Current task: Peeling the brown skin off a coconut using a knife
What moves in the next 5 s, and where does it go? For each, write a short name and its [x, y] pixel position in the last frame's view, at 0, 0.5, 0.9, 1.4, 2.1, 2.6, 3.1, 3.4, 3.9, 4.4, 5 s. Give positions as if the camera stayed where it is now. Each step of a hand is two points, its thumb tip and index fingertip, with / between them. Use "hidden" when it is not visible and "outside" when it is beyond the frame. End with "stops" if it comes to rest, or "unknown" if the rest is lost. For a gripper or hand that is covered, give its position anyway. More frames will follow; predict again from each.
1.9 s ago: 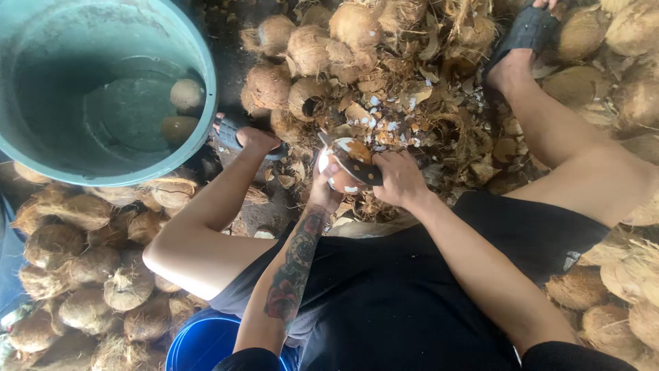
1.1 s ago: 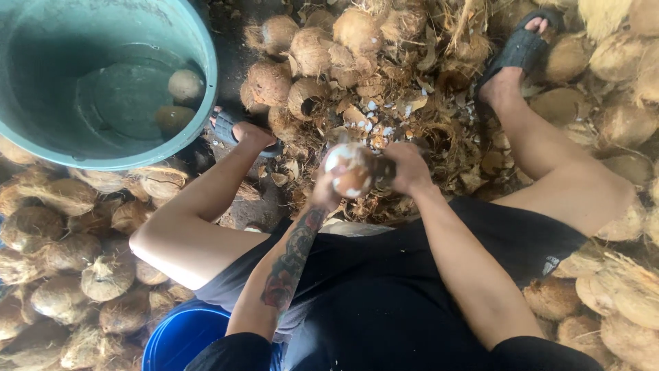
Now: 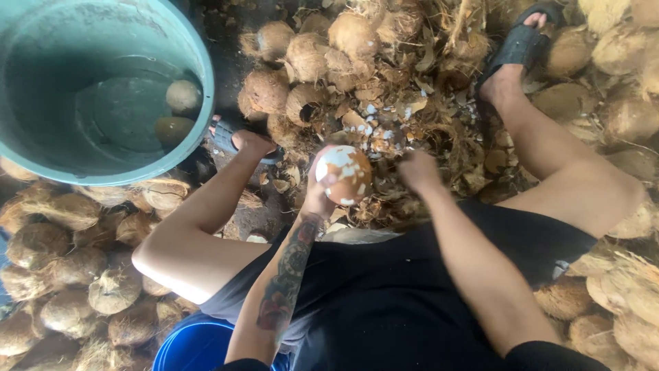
black-handled knife: [391, 150] [350, 166] [381, 155] [352, 173] [374, 164] [363, 165] [361, 171] [368, 173] [401, 153] [363, 168] [357, 169]
left hand: [337, 174]/[337, 145] [339, 165]/[331, 150] [323, 162]/[340, 149] [335, 161]/[346, 151] [343, 175]/[350, 150] [351, 172]/[347, 148] [348, 175]/[344, 148] [351, 182]/[350, 148] [343, 185]/[350, 152] [351, 185]/[347, 155] [350, 178]/[344, 154]
right hand: [402, 168]/[398, 163] [368, 186]/[367, 182] [389, 180]/[381, 164] [375, 184]/[372, 177] [389, 180]/[381, 166] [376, 181]/[373, 175] [379, 188]/[378, 177] [380, 197]/[380, 174] [396, 164]/[395, 166] [374, 180]/[379, 182] [354, 185]/[365, 186]

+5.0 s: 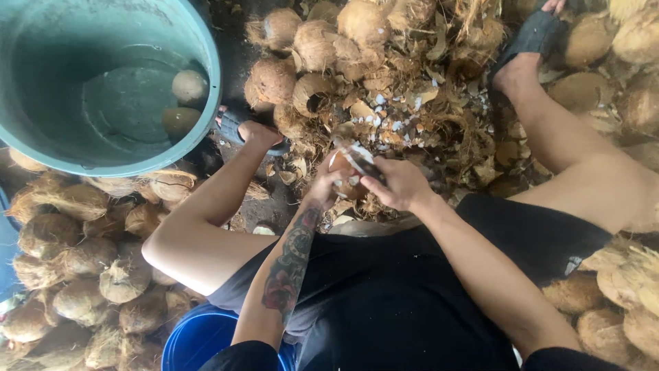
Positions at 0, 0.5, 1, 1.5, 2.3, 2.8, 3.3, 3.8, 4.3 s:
partly peeled coconut: [349, 172] [355, 168] [358, 171] [357, 171] [351, 176] [352, 175] [354, 172] [363, 174] [357, 172]
black-handled knife: [364, 164] [367, 163] [375, 159] [365, 171] [370, 168] [360, 178] [371, 169] [386, 154] [367, 166]
left hand: [356, 173]/[350, 148] [363, 172]/[353, 143] [374, 183]/[359, 145] [367, 183]/[358, 148] [369, 186]/[359, 158] [369, 185]/[357, 156] [377, 184]/[356, 151] [375, 193]/[359, 153] [370, 189]/[354, 153]
right hand: [360, 180]/[371, 181] [367, 180]/[380, 177] [376, 172]/[387, 177] [364, 188]/[379, 185] [365, 174]/[380, 187] [364, 195]/[381, 197] [373, 181]/[384, 192] [384, 150]/[391, 170] [365, 179]/[382, 191]

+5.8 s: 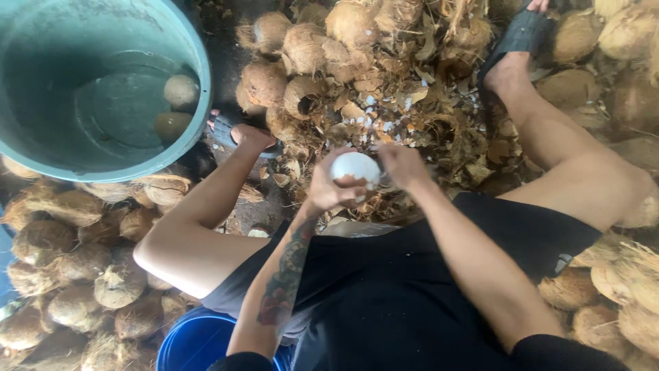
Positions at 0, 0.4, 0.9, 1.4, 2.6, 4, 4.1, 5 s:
partly peeled coconut: [354, 176] [353, 171] [356, 176] [347, 159] [346, 170] [345, 168] [343, 167] [340, 167]
black-handled knife: [379, 153] [356, 167] [392, 146] [359, 171] [361, 177] [357, 172] [368, 169] [373, 160]
left hand: [365, 193]/[355, 154] [365, 176]/[354, 153] [329, 167]/[352, 132] [347, 157]/[339, 132] [334, 157]/[347, 150] [344, 161]/[338, 137] [341, 167]/[339, 138] [328, 167]/[338, 155]
right hand: [369, 148]/[373, 164] [359, 185]/[374, 190] [405, 146]/[397, 157] [368, 195]/[355, 188] [354, 196]/[370, 199] [362, 195]/[379, 183] [365, 179]/[379, 182] [369, 176]/[376, 173]

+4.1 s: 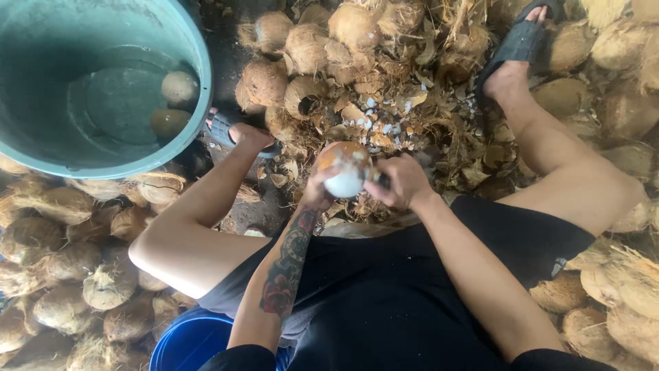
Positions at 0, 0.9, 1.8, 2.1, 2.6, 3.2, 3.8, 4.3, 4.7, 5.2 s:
partly peeled coconut: [343, 170] [340, 170] [346, 171] [345, 173] [339, 172] [348, 174] [341, 175] [348, 179] [352, 180] [346, 175]
black-handled knife: [368, 172] [373, 164] [358, 177] [355, 176] [405, 144] [363, 176] [371, 155] [360, 180] [369, 176] [377, 167]
left hand: [342, 169]/[339, 141] [328, 169]/[338, 158] [347, 174]/[343, 142] [343, 175]/[341, 141] [339, 179]/[338, 139] [348, 179]/[349, 148] [303, 182]/[338, 131] [352, 182]/[348, 149] [351, 181]/[351, 152] [357, 189]/[349, 151]
right hand: [365, 183]/[377, 186] [369, 179]/[375, 176] [362, 197]/[377, 197] [363, 201]/[380, 190] [410, 151]/[410, 173] [369, 195]/[387, 186] [379, 169]/[394, 186] [362, 198]/[381, 195] [374, 194]/[391, 183] [374, 179]/[391, 192]

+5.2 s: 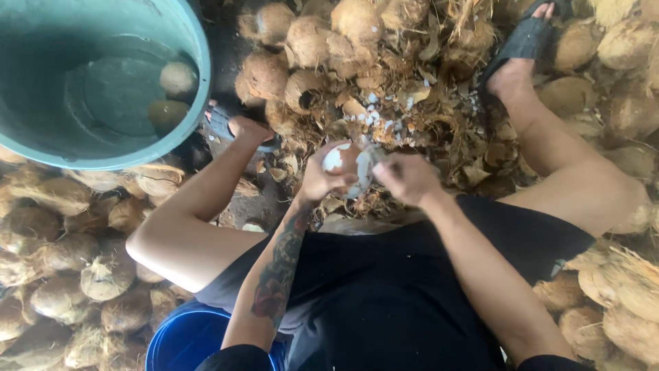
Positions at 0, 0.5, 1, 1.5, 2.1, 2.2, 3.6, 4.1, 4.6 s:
partly peeled coconut: [346, 171] [351, 181] [347, 176] [352, 177] [349, 172] [346, 169] [351, 178] stops
black-handled knife: [378, 163] [363, 180] [352, 176] [386, 159] [373, 164] [376, 159] [359, 177] [404, 150] [367, 172]
left hand: [357, 185]/[349, 146] [365, 196]/[362, 162] [366, 194]/[357, 160] [365, 195]/[352, 161] [367, 188]/[346, 157] [361, 183]/[341, 152] [357, 179]/[358, 152] [358, 194]/[363, 158] [364, 189]/[357, 161]
right hand: [375, 175]/[391, 189] [366, 197]/[379, 187] [354, 192]/[369, 195] [382, 166]/[398, 178] [368, 172]/[385, 187] [376, 174]/[394, 186] [362, 196]/[378, 186] [397, 158]/[415, 176] [366, 189]/[383, 192]

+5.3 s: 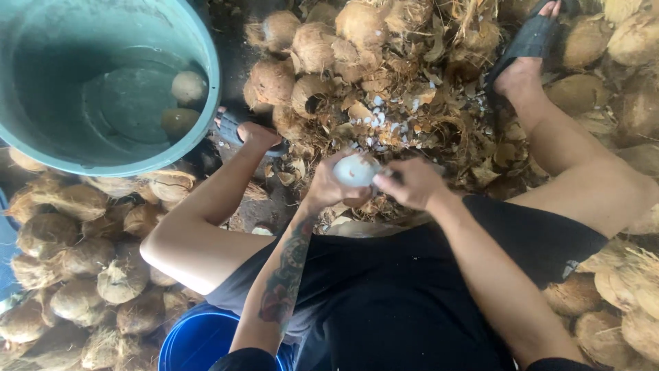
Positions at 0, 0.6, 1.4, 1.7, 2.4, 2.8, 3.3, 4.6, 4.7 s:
partly peeled coconut: [355, 177] [356, 189] [351, 190] [344, 195] [350, 189] [333, 185] [345, 186] [348, 190] [348, 191]
black-handled knife: [383, 170] [399, 152] [366, 183] [391, 164] [370, 179] [394, 162] [373, 178] [378, 182] [380, 182]
left hand: [370, 195]/[361, 157] [361, 202]/[365, 167] [352, 195]/[363, 165] [334, 211]/[359, 174] [356, 203]/[361, 164] [320, 192]/[342, 152] [332, 174]/[349, 166] [346, 183]/[360, 175] [344, 181]/[360, 175]
right hand: [372, 177]/[388, 192] [393, 154]/[402, 170] [366, 202]/[383, 200] [388, 175]/[401, 189] [370, 199]/[390, 201] [390, 173]/[406, 192] [369, 198]/[386, 196] [379, 201]/[396, 183] [381, 200]/[397, 182]

